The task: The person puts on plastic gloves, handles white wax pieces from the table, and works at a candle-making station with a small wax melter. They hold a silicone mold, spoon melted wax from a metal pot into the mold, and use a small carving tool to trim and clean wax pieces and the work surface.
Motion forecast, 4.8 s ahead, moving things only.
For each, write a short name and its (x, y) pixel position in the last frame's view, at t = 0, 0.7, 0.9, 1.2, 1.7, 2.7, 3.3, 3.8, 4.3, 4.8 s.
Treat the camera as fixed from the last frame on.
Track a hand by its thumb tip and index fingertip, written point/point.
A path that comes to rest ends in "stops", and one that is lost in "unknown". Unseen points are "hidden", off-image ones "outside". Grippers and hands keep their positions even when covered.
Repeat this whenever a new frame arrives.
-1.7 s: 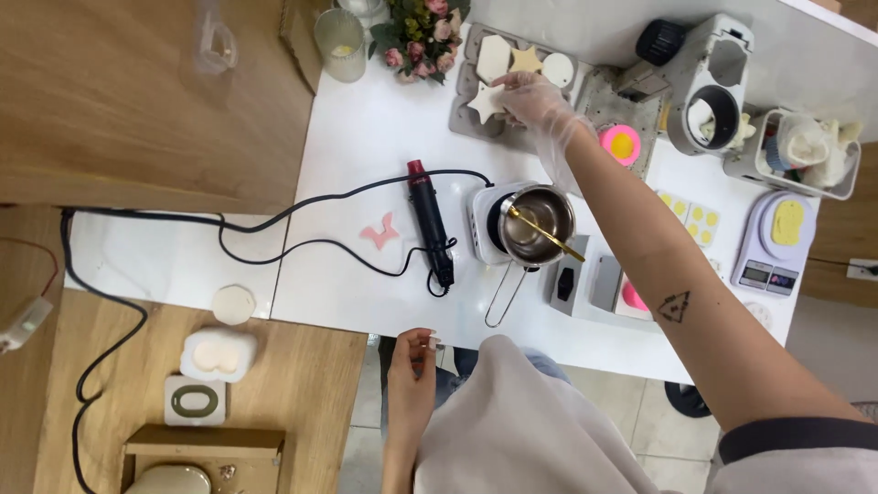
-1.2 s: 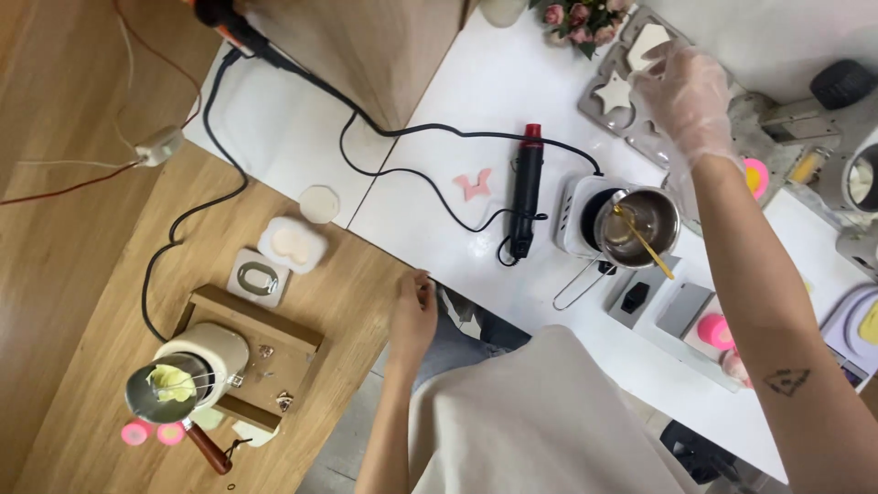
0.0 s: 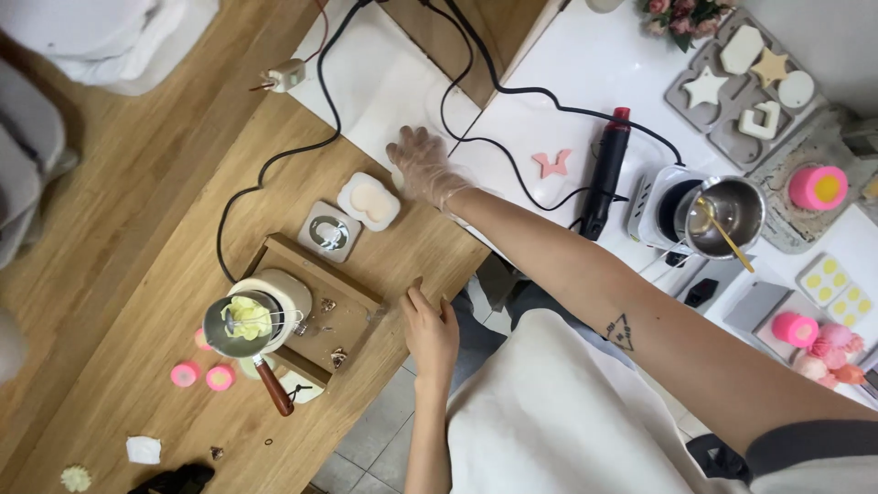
white round wax disc: (406, 174) (562, 206) (792, 140) (758, 113) (746, 111) (724, 108) stops
pink wax piece: (551, 165) (551, 165) (551, 165) (551, 165) (551, 165) (540, 174) (799, 101) (753, 118) stops
pink round mold with yellow wax: (819, 188) (819, 188) (819, 188) (819, 188) (819, 188) (819, 188) (819, 188) (819, 188) (816, 195) (824, 169)
left hand: (443, 300)/(419, 280) (491, 297)/(476, 275) (523, 295)/(509, 273) (539, 297)/(532, 269) (532, 299)/(526, 275) (519, 281)/(509, 235) (523, 288)/(515, 249) (536, 292)/(533, 254) (538, 292)/(537, 258) (526, 303)/(521, 272)
right hand: (411, 182)/(401, 151) (576, 202)/(568, 180) (811, 139)/(818, 113) (781, 111)/(785, 94) (744, 111)/(737, 93) (538, 181)/(551, 171) (809, 102)/(809, 99) (803, 157)/(840, 132) (798, 197)/(852, 177) (800, 169)/(862, 158)

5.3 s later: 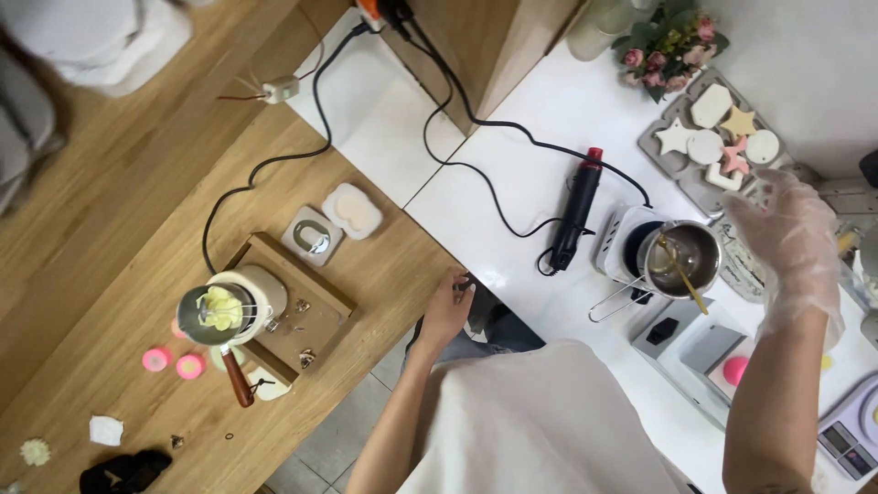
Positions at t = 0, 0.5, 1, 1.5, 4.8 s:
white silicone mold with cream wax: (353, 210) (353, 210) (327, 197) (440, 288) (625, 333)
left hand: (471, 288)/(465, 272) (349, 263)/(357, 247) (335, 255)/(347, 239) (397, 256)/(429, 265) (633, 383)/(605, 337)
right hand: (721, 203)/(761, 172) (332, 247)/(350, 185) (322, 225)/(344, 175) (442, 330)/(454, 248) outside

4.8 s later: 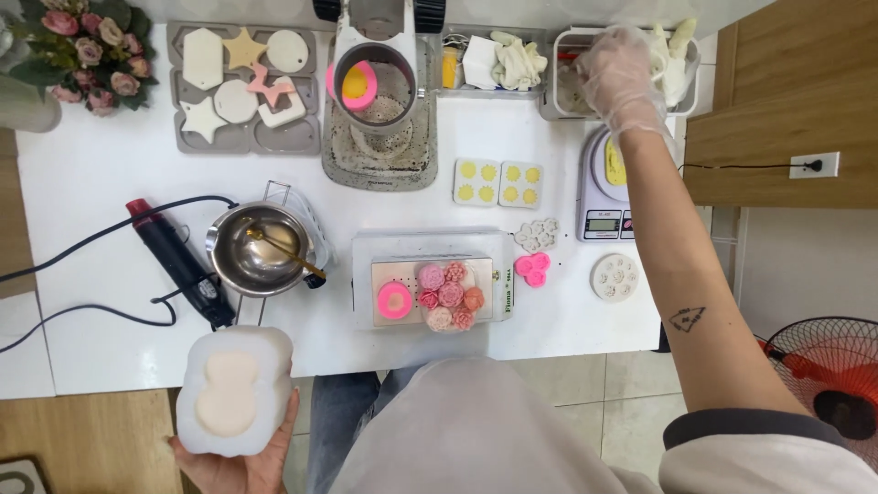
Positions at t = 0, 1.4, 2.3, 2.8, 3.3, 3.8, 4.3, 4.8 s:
white silicone mold with cream wax: (235, 390) (214, 309) (219, 308) (223, 304) (233, 311) (232, 313) (235, 312) (243, 315)
yellow carving tool: hidden (295, 353) (297, 332) (306, 314) (272, 326) (265, 323) (266, 325) (275, 310)
left hand: (185, 485)/(228, 405) (163, 330)/(205, 304) (177, 323)/(215, 300) (180, 317)/(218, 295) (186, 317)/(234, 300) (190, 317)/(236, 301) (192, 312)/(239, 300) (202, 316)/(244, 301)
right hand: (577, 76)/(587, 71) (270, 344)/(277, 341) (275, 322)/(280, 324) (289, 302)/(297, 311) (247, 317)/(256, 320) (239, 310)/(253, 316) (240, 310)/(252, 315) (252, 300)/(265, 308)

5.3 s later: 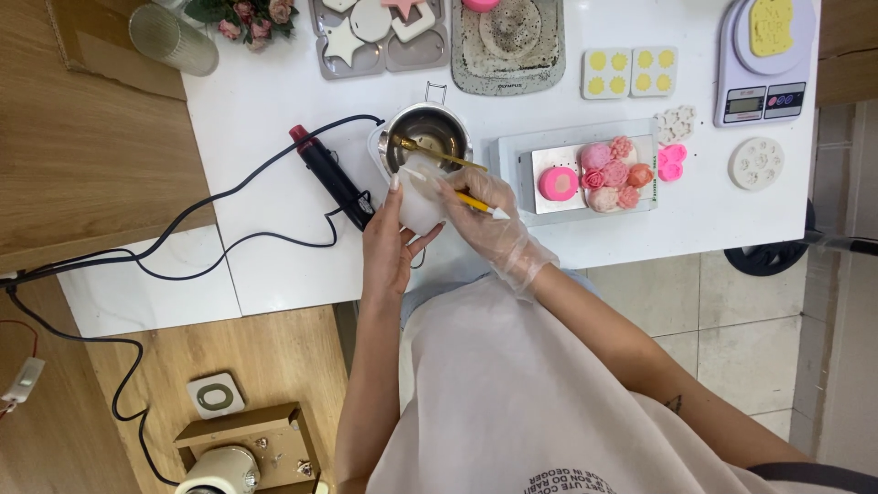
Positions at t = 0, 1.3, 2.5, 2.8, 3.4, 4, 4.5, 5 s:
white silicone mold with cream wax: (420, 193) (416, 192) (403, 186) (404, 186) (398, 177) (397, 176) (394, 185) (378, 190)
yellow carving tool: (461, 196) (459, 178) (477, 185) (475, 187) (479, 182) (471, 186) (464, 209) (471, 194)
left hand: (394, 186)/(417, 191) (389, 182)/(412, 191) (393, 186)/(391, 171) (403, 187)/(392, 166) (408, 175)/(388, 149) (406, 172)/(390, 150) (356, 174)/(387, 178) (338, 182)/(376, 184)
right hand: (439, 188)/(449, 193) (435, 167)/(443, 171) (451, 178)/(455, 176) (452, 181)/(459, 176) (455, 182)/(458, 178) (450, 186)/(450, 177) (444, 201)/(450, 205) (453, 179)/(460, 193)

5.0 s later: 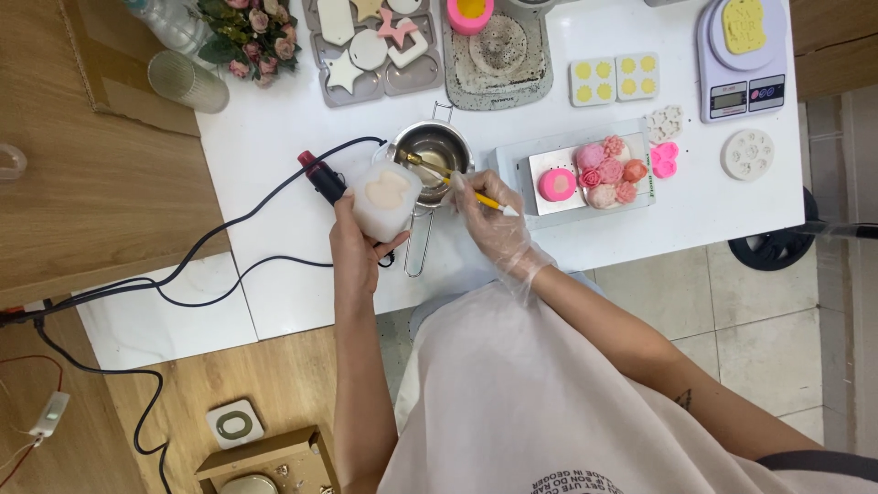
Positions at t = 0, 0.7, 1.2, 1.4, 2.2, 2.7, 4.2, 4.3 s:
white silicone mold with cream wax: (384, 199) (542, 145) (618, 52) (580, 44) (586, 23) (525, 145) hidden hidden
yellow carving tool: (475, 195) (603, 128) (651, 20) (609, 6) outside hidden (219, 489) (215, 493)
square mold with green oval: (235, 424) (235, 424) (235, 424) (235, 424) (235, 424) (235, 424) (254, 467) (251, 471)
left hand: (347, 191)/(382, 193) (499, 137)/(525, 130) (564, 206)/(566, 194) (515, 269)/(542, 287) (529, 346)/(528, 334) (442, 397)/(442, 378) (397, 429)/(391, 411) (398, 433)/(393, 414)
right hand: (456, 182)/(464, 195) (518, 207)/(581, 114) (621, 95)/(632, 29) (590, 82)/(596, 29) (618, 47)/(631, 1) (619, 172)/(595, 171) (231, 483)/(236, 481) (229, 487)/(236, 483)

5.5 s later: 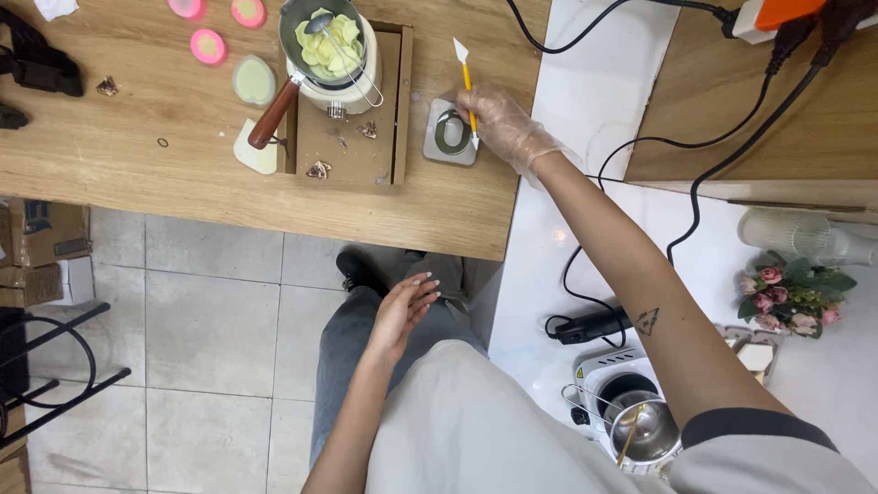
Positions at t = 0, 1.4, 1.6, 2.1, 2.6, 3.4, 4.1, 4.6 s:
yellow carving tool: (468, 92) (498, 204) (507, 203) (513, 131) (488, 112) (487, 115) (487, 135) (504, 142)
square mold with green oval: (451, 132) (457, 203) (472, 211) stops
shallow cardboard box: (348, 107) (348, 107) (348, 107) (348, 107) (348, 107) (348, 107) (374, 115) (380, 112)
left hand: (415, 282)/(427, 276) (418, 278)/(430, 271) (417, 277)/(428, 271) (401, 294)/(412, 287) (397, 302)/(408, 294) (406, 296)/(416, 289) (377, 203)/(350, 188) (374, 199)/(346, 180)
right hand: (467, 115)/(467, 122) (487, 203)/(493, 221) (498, 211)/(500, 203) (506, 111)/(496, 123) (471, 104)/(482, 115) (465, 109)/(477, 120) (459, 134)/(471, 143) (477, 138)/(483, 147)

